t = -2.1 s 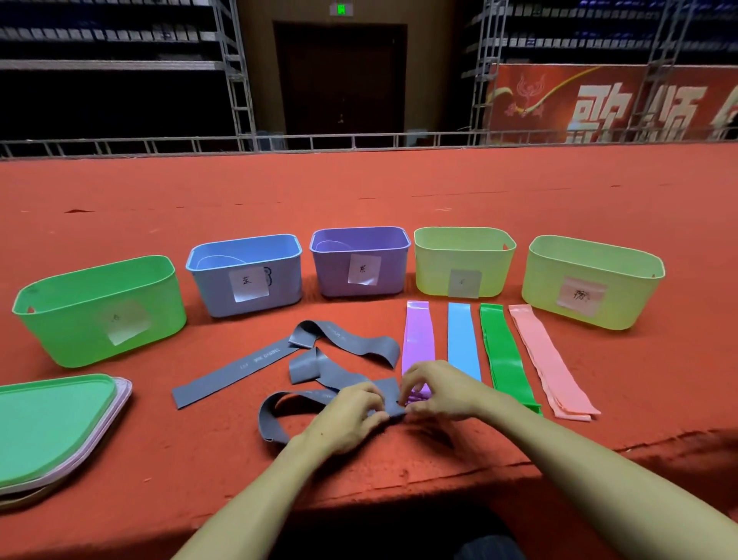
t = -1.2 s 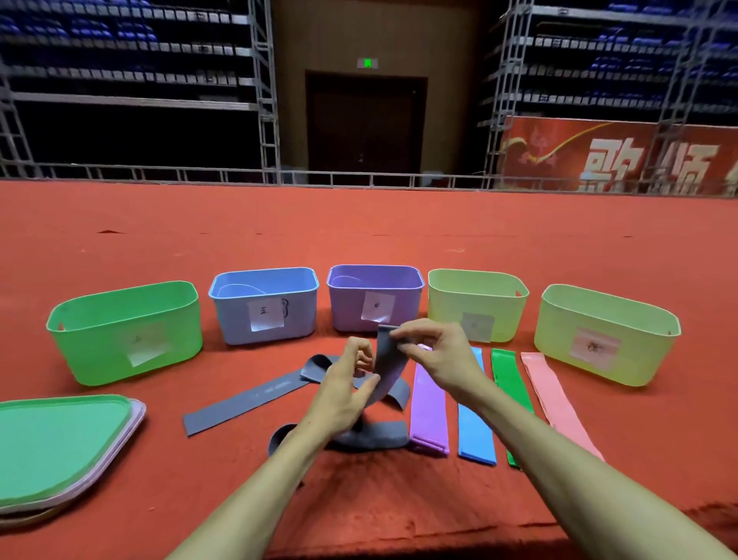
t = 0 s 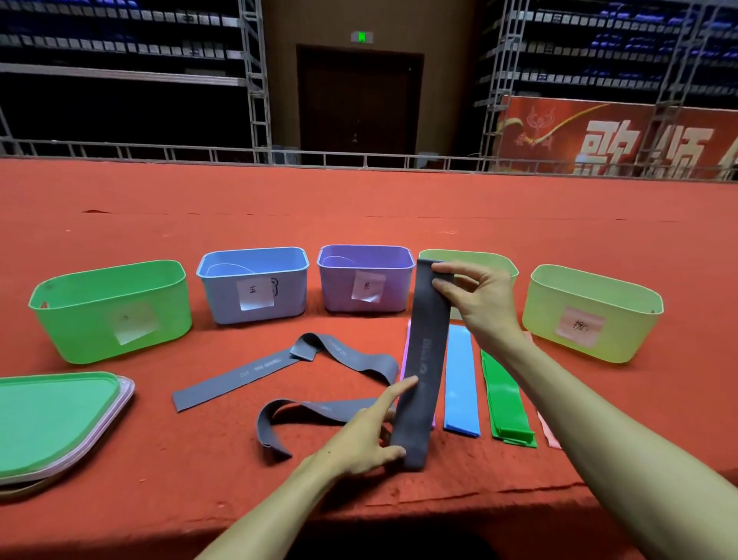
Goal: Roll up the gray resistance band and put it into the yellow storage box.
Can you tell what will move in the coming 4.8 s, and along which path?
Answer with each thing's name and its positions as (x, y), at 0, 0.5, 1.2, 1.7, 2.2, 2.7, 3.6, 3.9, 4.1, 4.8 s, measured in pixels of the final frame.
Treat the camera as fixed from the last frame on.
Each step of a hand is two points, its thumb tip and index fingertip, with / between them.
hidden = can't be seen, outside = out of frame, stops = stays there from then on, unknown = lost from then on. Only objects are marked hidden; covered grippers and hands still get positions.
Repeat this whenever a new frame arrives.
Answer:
gray resistance band: (424, 364) (435, 376) (444, 384) (431, 384) (418, 375) (406, 375) (406, 379) (411, 380) (408, 380) (397, 378)
gray resistance band: (314, 411) (308, 408) (306, 405) (346, 376) (378, 377) (376, 378) (377, 376) (384, 377) (384, 376) (384, 389)
left hand: (404, 445)/(418, 372) (374, 418)/(385, 414) (367, 411)/(384, 396) (352, 350)/(363, 315) (380, 321)/(388, 289) (387, 321)/(382, 286) (389, 301)/(392, 275) (387, 300)/(395, 280) (388, 298)/(396, 280) (387, 287)/(388, 275)
right hand: (436, 283)/(433, 266) (441, 306)/(440, 289) (450, 322)/(447, 304) (430, 321)/(425, 307) (414, 303)/(409, 292) (409, 290)/(407, 279) (406, 299)/(402, 288) (407, 300)/(402, 290) (408, 300)/(409, 284) (399, 311)/(393, 297)

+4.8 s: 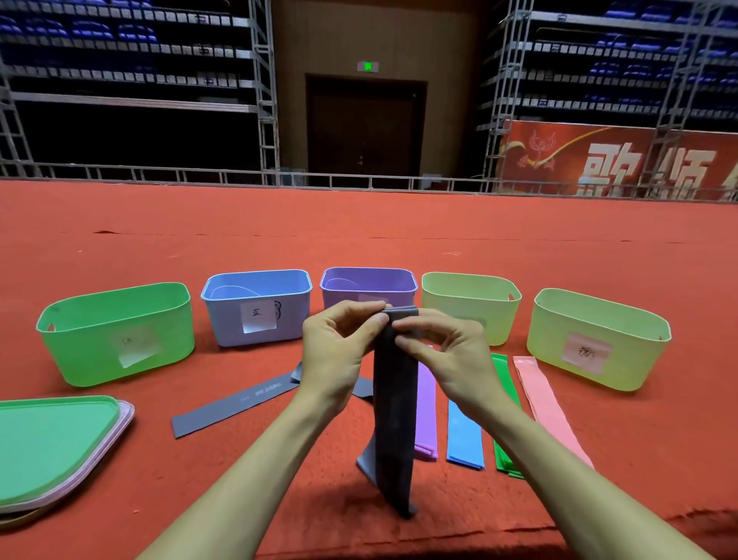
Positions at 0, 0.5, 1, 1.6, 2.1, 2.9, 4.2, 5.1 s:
gray resistance band: (395, 410) (406, 391) (418, 363) (414, 394) (422, 414) (423, 412) (384, 409) (388, 411)
gray resistance band: (360, 387) (360, 387) (360, 387) (360, 387) (360, 387) (351, 368) (303, 429) (321, 425)
left hand: (385, 316)/(387, 305) (394, 403)/(380, 334) (405, 458)/(411, 385) (394, 483)/(408, 409) (373, 421)/(378, 417) (371, 390)/(384, 375) (357, 354)/(355, 315) (364, 330)/(376, 321)
right hand: (398, 340)/(392, 326) (411, 311)/(407, 298) (430, 278)/(431, 262) (433, 319)/(431, 305) (435, 355)/(435, 341) (441, 355)/(438, 343) (392, 332)/(382, 323) (394, 340)/(390, 323)

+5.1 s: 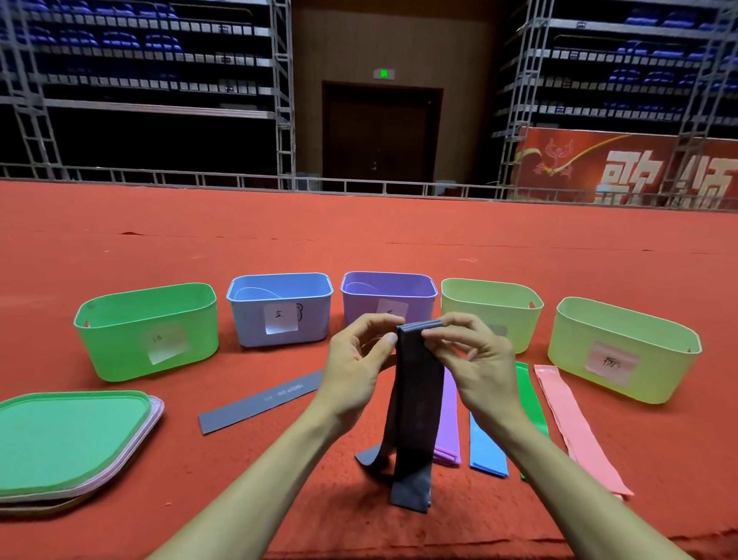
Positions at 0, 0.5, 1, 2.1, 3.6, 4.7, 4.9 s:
gray resistance band: (419, 413) (420, 413) (420, 414) (411, 416) (404, 390) (392, 417) (392, 416)
left hand: (395, 334)/(406, 325) (398, 333)/(408, 323) (401, 337)/(411, 314) (394, 339)/(398, 327) (389, 488)/(394, 390) (334, 377)/(334, 375) (327, 376)/(333, 373)
right hand: (423, 343)/(422, 327) (423, 342)/(422, 327) (425, 341)/(426, 328) (410, 351)/(405, 339) (423, 305)/(417, 293) (394, 367)/(391, 353) (392, 367)/(390, 353)

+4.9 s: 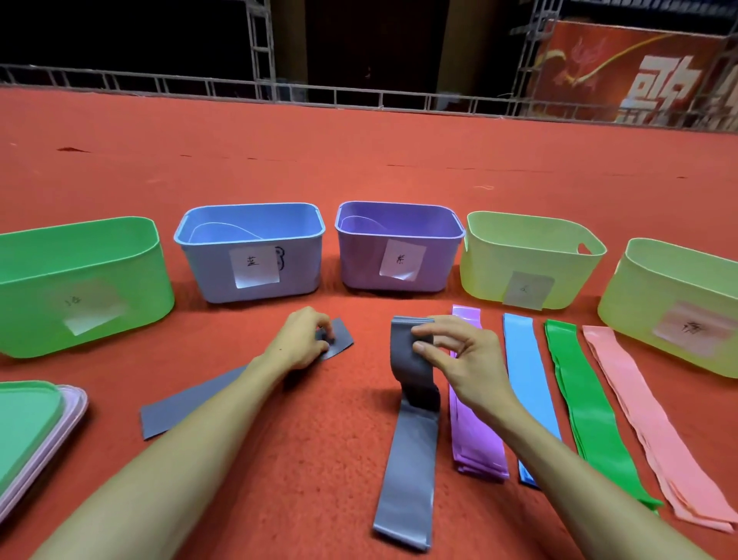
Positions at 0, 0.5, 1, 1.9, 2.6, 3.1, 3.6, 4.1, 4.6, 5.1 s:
gray resistance band: (416, 419) (423, 439) (439, 459) (460, 477) (438, 475) (432, 470) (431, 416) (412, 360) (383, 370) (357, 405)
gray resistance band: (244, 376) (302, 379) (412, 516) outside outside outside hidden hidden hidden hidden
left hand: (322, 344)/(330, 340) (328, 321)/(352, 291) (387, 343)/(412, 317) (416, 360)/(448, 311) (428, 346)/(436, 313) (428, 323)/(427, 290) (417, 425)/(435, 327) (392, 473)/(409, 366) (371, 493)/(375, 380) (343, 508)/(350, 407)
right hand: (415, 346)/(413, 330) (427, 339)/(423, 330) (457, 341)/(459, 335) (465, 346)/(468, 344) (451, 341)/(460, 344) (440, 354)/(438, 325) (453, 284)/(458, 254) (435, 238)/(431, 210) (386, 276)/(380, 262) (354, 330)/(353, 318)

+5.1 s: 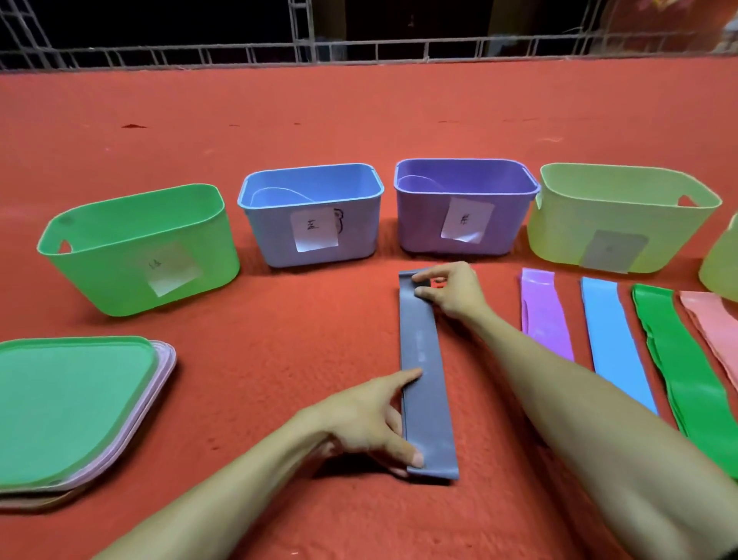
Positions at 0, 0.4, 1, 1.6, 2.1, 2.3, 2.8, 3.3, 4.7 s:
gray resistance band: (423, 367) (422, 370) (423, 380) (423, 371) (425, 368) (424, 368) (425, 375) (425, 378) (423, 384)
left hand: (419, 465)/(418, 369) (416, 465)/(422, 366) (397, 279)/(396, 267) (400, 284)/(406, 280) (402, 287)/(406, 280) (402, 290)/(404, 284) (408, 283)/(407, 287) (411, 293)/(409, 283) (410, 302)/(410, 293)
right hand: (416, 293)/(414, 282) (414, 298)/(414, 286) (414, 296)/(413, 285) (413, 293)/(425, 278) (416, 283)/(416, 273) (416, 283)/(415, 280) (423, 295)/(423, 291) (423, 299)/(426, 299) (415, 303)/(410, 287)

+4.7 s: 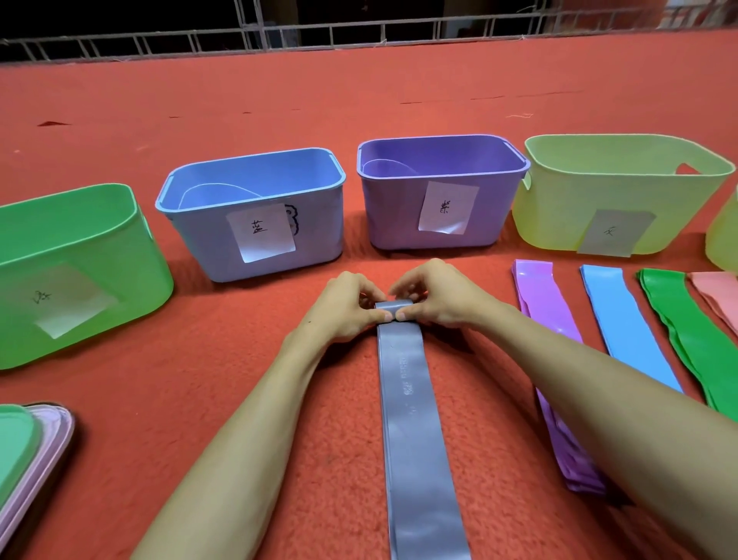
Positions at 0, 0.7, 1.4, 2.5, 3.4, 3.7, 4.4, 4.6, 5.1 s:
gray resistance band: (412, 416) (411, 418) (411, 421) (410, 424) (409, 426) (410, 431) (411, 436) (411, 438) (414, 447)
left hand: (388, 315)/(387, 302) (392, 322)/(384, 310) (389, 319)/(392, 314) (397, 338)/(395, 323) (395, 352)/(390, 331) (396, 366)/(394, 345) (393, 365)/(388, 347) (396, 368)/(390, 355) (404, 393)/(398, 377)
right hand: (394, 316)/(387, 297) (392, 320)/(394, 303) (395, 327)/(388, 304) (397, 342)/(401, 333) (400, 358)/(401, 333) (402, 352)/(399, 338) (407, 381)/(406, 350) (407, 385)/(408, 355) (400, 394)/(400, 362)

